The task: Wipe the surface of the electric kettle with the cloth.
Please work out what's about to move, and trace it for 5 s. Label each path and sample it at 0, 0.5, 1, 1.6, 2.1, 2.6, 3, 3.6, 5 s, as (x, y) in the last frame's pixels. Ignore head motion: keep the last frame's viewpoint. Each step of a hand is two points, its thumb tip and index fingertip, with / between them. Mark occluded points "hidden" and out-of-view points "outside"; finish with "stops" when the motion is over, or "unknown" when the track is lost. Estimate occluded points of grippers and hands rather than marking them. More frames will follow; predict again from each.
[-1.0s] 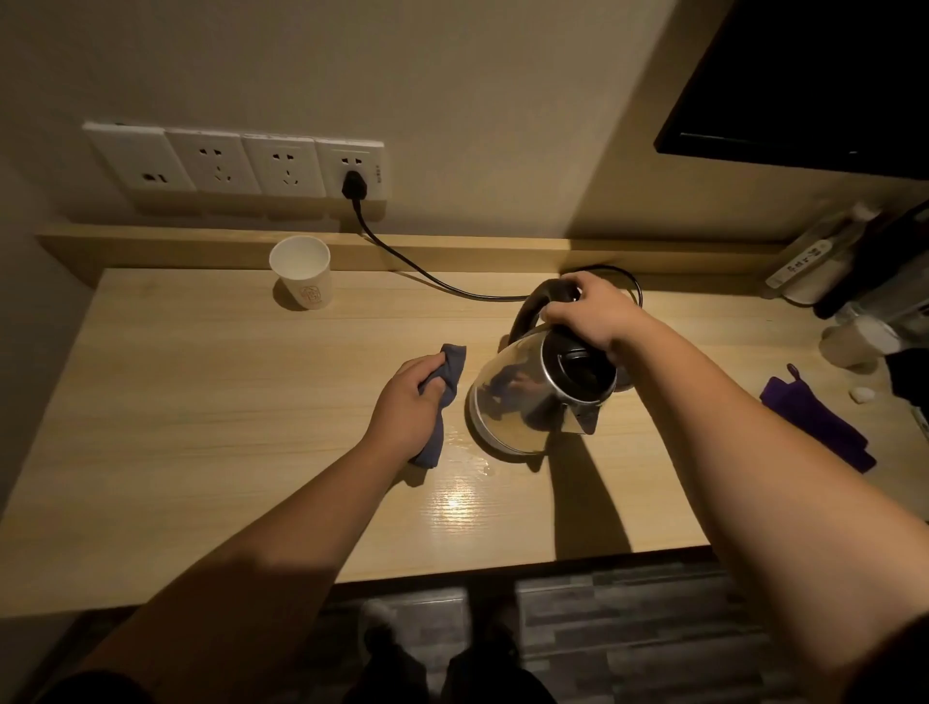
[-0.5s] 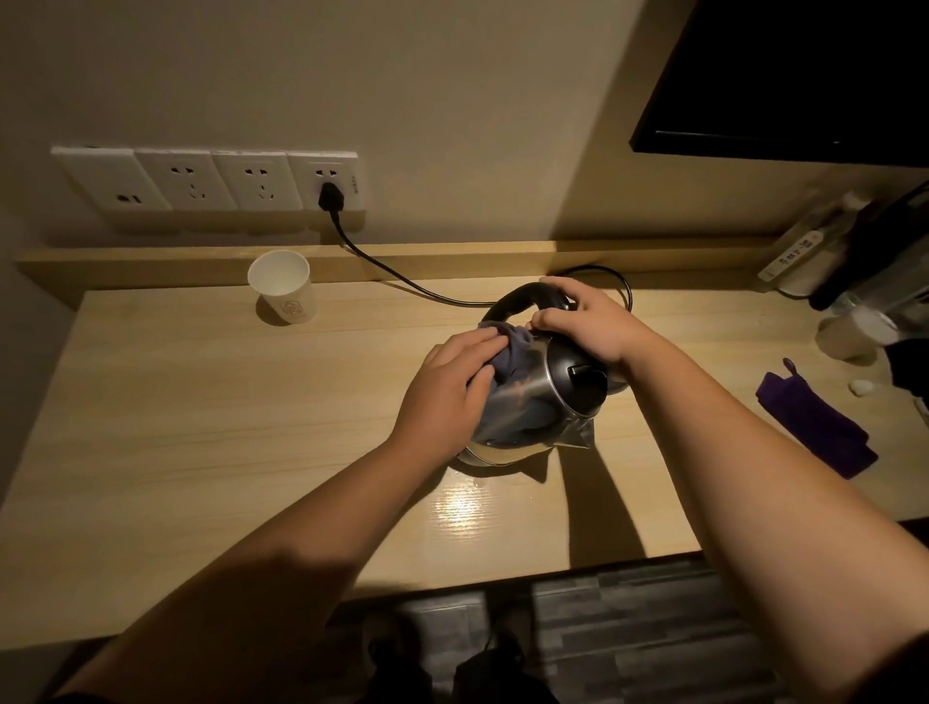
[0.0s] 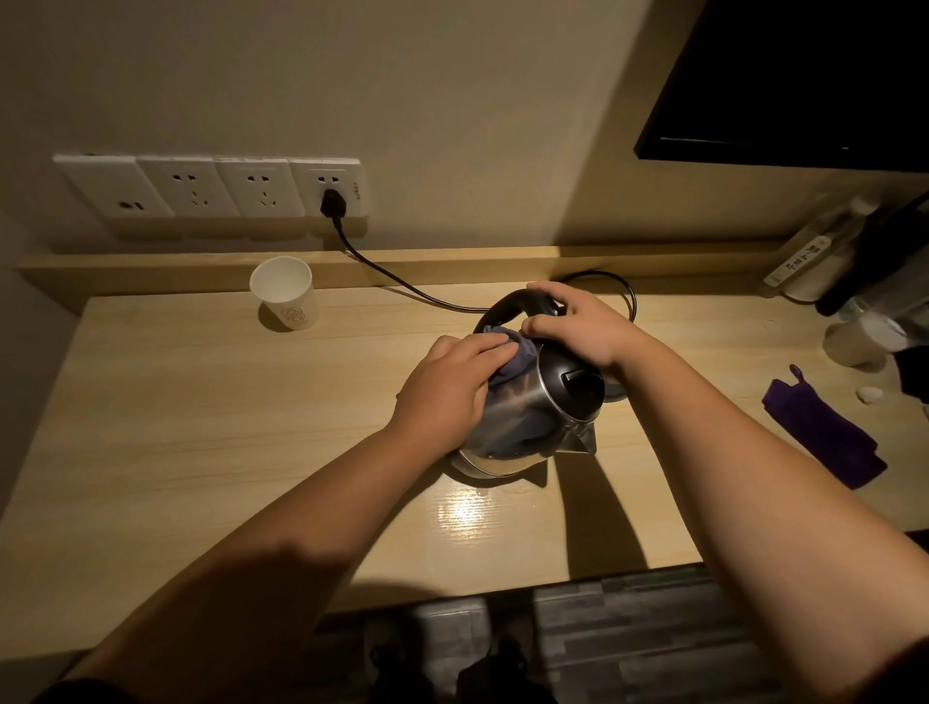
stainless steel electric kettle: (528, 401) (515, 404) (525, 398) (518, 401) (530, 395) (525, 395) (517, 392) (521, 381) (509, 380)
blue-gray cloth: (511, 356) (449, 379) (507, 370) (444, 384) (507, 374) (462, 388) (443, 386) (485, 407) (446, 426)
left hand: (480, 375)/(511, 339) (431, 380)/(453, 371) (490, 406)/(513, 360) (425, 408)/(438, 371) (488, 409)/(507, 361) (449, 431)/(459, 379) (427, 412)/(434, 371) (478, 453)/(500, 397) (433, 479)/(457, 419)
right hand: (520, 325)/(520, 286) (508, 328)/(510, 286) (519, 324)/(520, 286) (519, 322)/(524, 283) (522, 321)/(528, 286) (535, 317)/(542, 285) (530, 313)/(536, 284) (540, 309)/(545, 294) (549, 308)/(567, 283)

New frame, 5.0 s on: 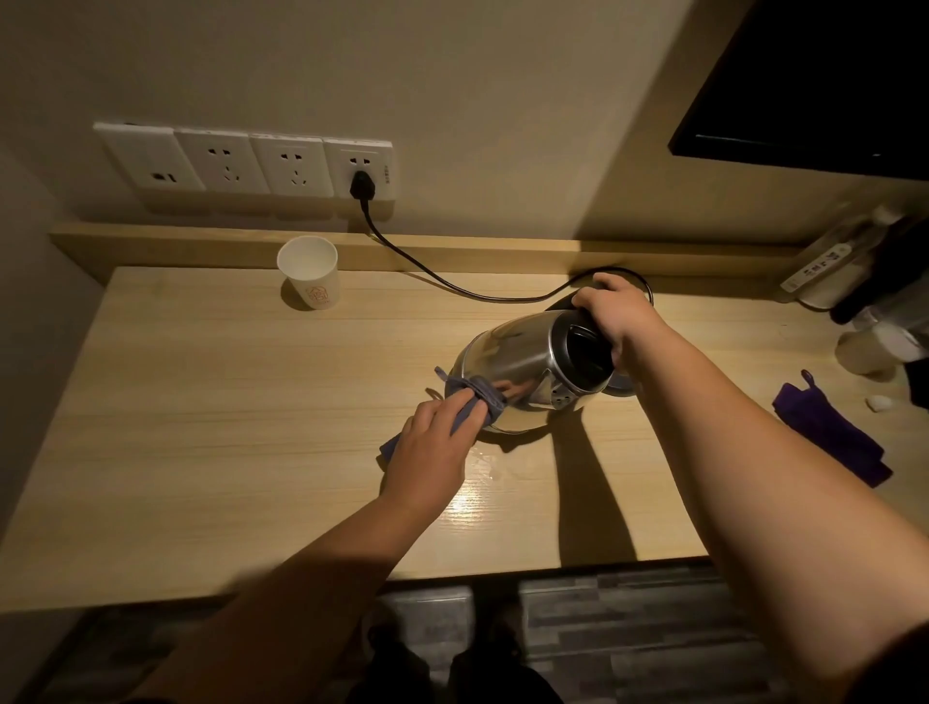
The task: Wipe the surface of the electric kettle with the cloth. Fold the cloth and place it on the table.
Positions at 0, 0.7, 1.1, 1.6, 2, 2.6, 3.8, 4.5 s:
stainless steel electric kettle: (528, 367) (530, 365) (522, 362) (547, 367) (551, 381) stops
blue-gray cloth: (464, 409) (445, 430) (431, 419) (412, 413) (411, 427) (370, 482) (410, 518) (406, 503)
left hand: (449, 460)/(476, 403) (434, 461)/(463, 411) (420, 448)/(443, 402) (405, 390)/(415, 363) (420, 396)/(435, 391) (387, 440)/(391, 467) (357, 526)/(367, 512) (362, 556)/(360, 508)
right hand: (573, 298)/(590, 275) (578, 296)/(598, 276) (572, 295)/(594, 273) (600, 308)/(616, 297) (546, 322)/(556, 270) (414, 448)/(427, 444) (458, 516)/(458, 509) (433, 547)/(448, 522)

